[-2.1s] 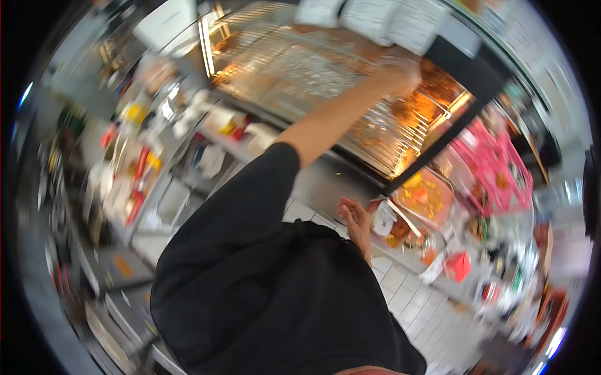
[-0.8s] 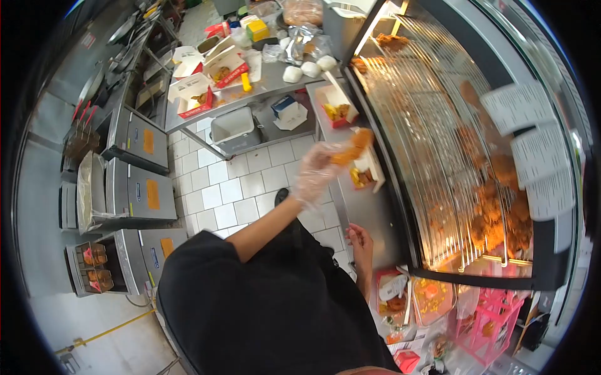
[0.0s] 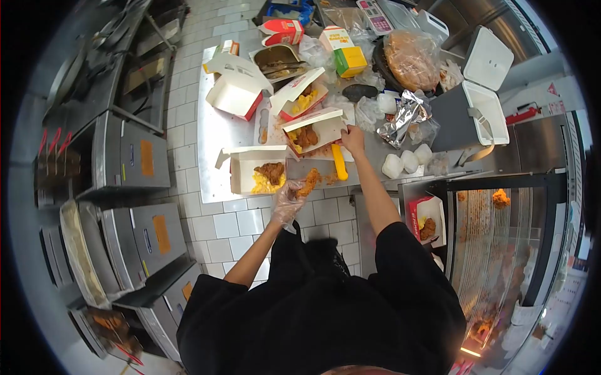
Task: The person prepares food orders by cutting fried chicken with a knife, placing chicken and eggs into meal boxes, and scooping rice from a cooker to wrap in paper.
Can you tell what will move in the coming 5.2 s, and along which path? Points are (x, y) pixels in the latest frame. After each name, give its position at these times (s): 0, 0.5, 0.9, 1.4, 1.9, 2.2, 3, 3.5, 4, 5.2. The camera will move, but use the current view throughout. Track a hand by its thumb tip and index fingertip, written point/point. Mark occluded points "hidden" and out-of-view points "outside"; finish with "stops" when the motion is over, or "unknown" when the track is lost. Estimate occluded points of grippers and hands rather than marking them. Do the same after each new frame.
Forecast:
fried chicken fillet: (308, 183) (303, 182) (252, 211) (213, 193) (305, 135) (303, 132) (288, 159) (287, 160) (282, 160) (291, 161)
red and white meal box with chicken and egg: (315, 133) (375, 113) (360, 127) stops
red and white meal box with chicken and egg: (257, 172) (257, 172) (254, 171) (318, 127) (382, 74) (381, 81) stops
yellow-handled knife: (336, 150) (336, 150) (336, 150) (336, 150) (336, 150) (336, 150) (328, 163) (325, 183) (291, 186) (310, 189)
white cutting board: (296, 145) (296, 145) (296, 145) (296, 145) (296, 145) (296, 145) (281, 156) stops
left hand: (305, 199)/(300, 190) (300, 195)/(294, 185) (252, 228)/(244, 221) (218, 213)/(208, 209) (301, 145)/(304, 128) (303, 147)/(302, 120) (289, 176)/(283, 147) (281, 172)/(284, 146) (264, 153)/(279, 137) (278, 151)/(293, 139)
right hand: (341, 129)/(340, 132) (391, 124)/(395, 125) (277, 175)/(285, 165) (351, 137)/(357, 139) (406, 81)/(409, 82) (401, 88)/(401, 92) (326, 172)/(334, 164) (325, 191)/(325, 208) (291, 186)/(297, 205) (308, 185)/(313, 203)

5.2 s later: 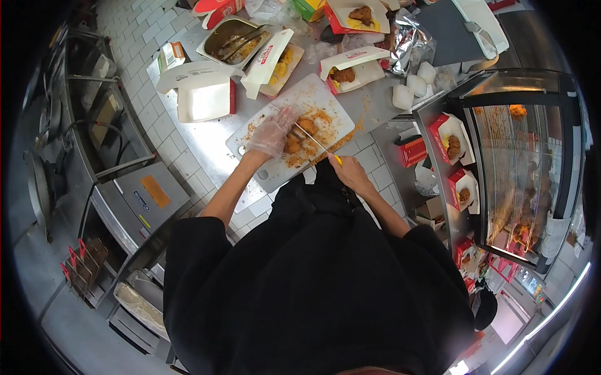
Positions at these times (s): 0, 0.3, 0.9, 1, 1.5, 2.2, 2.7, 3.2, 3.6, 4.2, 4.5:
yellow-handled knife: (332, 154) (334, 149) (321, 160) (318, 158) (313, 162) (358, 126) (368, 122) stops
blue and white meal box: hidden hidden hidden hidden hidden hidden hidden (373, 117) (335, 95) (333, 98) (343, 104)
left hand: (284, 133)/(293, 113) (281, 124)/(297, 106) (268, 146)/(281, 128) (270, 146)/(281, 126) (260, 156)/(272, 136) (290, 165)/(285, 150) (314, 175)/(306, 173) (347, 158)/(343, 162) (322, 81)/(315, 79) (332, 96)/(318, 91) (330, 94)/(319, 91)
right hand: (330, 156)/(340, 168) (334, 150)/(346, 164) (326, 167)/(339, 177) (320, 165)/(333, 175) (316, 171)/(330, 181) (363, 139)/(373, 130) (352, 214)/(355, 216) (337, 159)/(340, 159) (335, 103)/(344, 104) (337, 103)/(343, 103) (349, 111)/(352, 110)

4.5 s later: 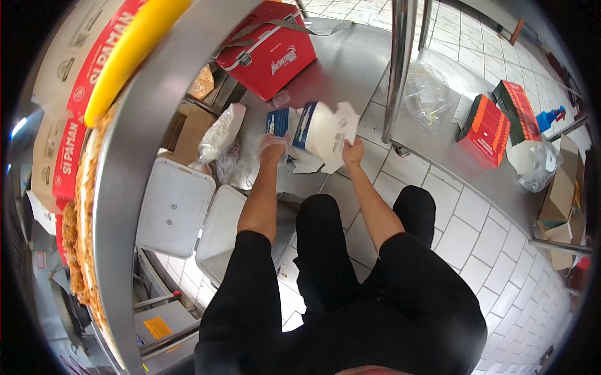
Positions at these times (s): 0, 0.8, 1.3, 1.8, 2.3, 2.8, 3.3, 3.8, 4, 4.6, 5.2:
fried chicken fillet: (74, 253) (74, 253) (61, 248) hidden (77, 238) (46, 223) hidden hidden hidden hidden hidden
blue and white meal box: (326, 133) (385, 254) hidden hidden (64, 213) (59, 197) hidden hidden hidden hidden hidden
right hand: (346, 139)/(352, 134) (448, 252)/(435, 221) unknown

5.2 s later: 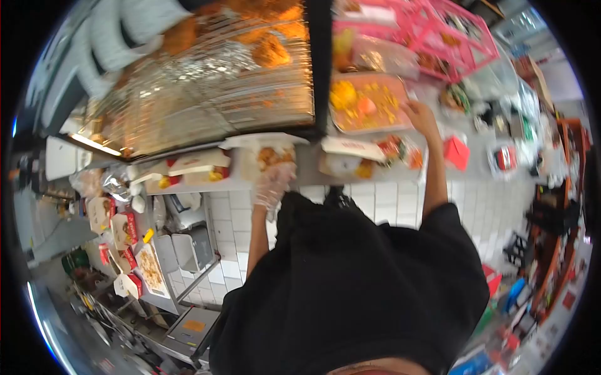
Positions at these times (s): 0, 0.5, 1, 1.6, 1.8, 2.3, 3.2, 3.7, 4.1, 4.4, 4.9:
pink plastic spoon: (366, 107) (368, 105) (371, 89) (349, 102) (348, 91) (353, 96) (355, 89) (349, 113) (350, 109) (361, 97) (288, 150)
portion of scrambled egg: hidden hidden hidden hidden hidden hidden hidden hidden (347, 109) (359, 96) (284, 155)
left hand: (289, 174)/(290, 170) (367, 123)/(363, 123) (349, 134)/(349, 130) (349, 130)/(347, 130) (348, 130)/(347, 129) (350, 127)/(350, 126) (352, 127)/(353, 128) (349, 129)/(351, 127) (357, 126)/(357, 125) (331, 135)/(328, 129) (255, 164)/(267, 159)
right hand: (402, 105)/(404, 104) (365, 114)/(374, 114) (377, 98)/(373, 91) (362, 111)/(358, 107) (360, 106)/(355, 100) (369, 105)/(364, 101) (364, 100)/(363, 94) (357, 120)/(360, 119) (365, 107)/(364, 110) (382, 103)/(378, 107) (286, 164)/(289, 163)

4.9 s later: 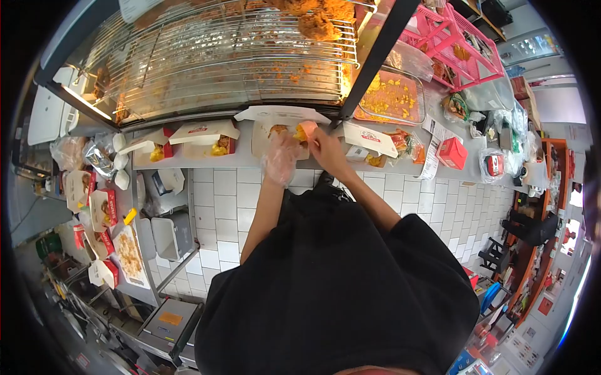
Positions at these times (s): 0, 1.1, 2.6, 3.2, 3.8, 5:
pink plastic spoon: (307, 129) (405, 106) (405, 106) (405, 106) hidden hidden
dark seasoning sachet: hidden hidden hidden (487, 36) (355, 155) (299, 142)
left hand: (275, 138)/(287, 134) (297, 136)/(292, 136) (308, 148)/(299, 149) (322, 178)/(308, 176) (376, 163)/(366, 160) (272, 289)/(270, 286)
right hand: (309, 141)/(312, 141) (418, 141)/(429, 141) (439, 97)/(442, 98) (500, 41)/(499, 40) (387, 148)/(381, 139) (295, 222)/(296, 219)

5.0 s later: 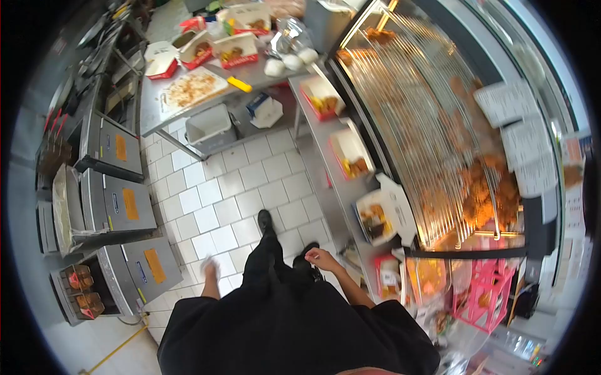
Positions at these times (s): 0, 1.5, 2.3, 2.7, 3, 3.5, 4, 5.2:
small white and orange carton: hidden (169, 14) (218, 13) (226, 17) (228, 14) (230, 12) outside outside
left hand: (210, 257)/(211, 253) (117, 154)/(119, 157) (124, 83)/(126, 85) (132, 66)/(133, 68) (159, 27)/(160, 29) (178, 23)/(176, 25) (201, 10)/(200, 12) outside
right hand: (305, 257)/(307, 256) (109, 101)/(109, 104) (215, 13)/(220, 20) (223, 18)/(226, 25) (224, 15)/(228, 21) (228, 14)/(232, 16) outside outside

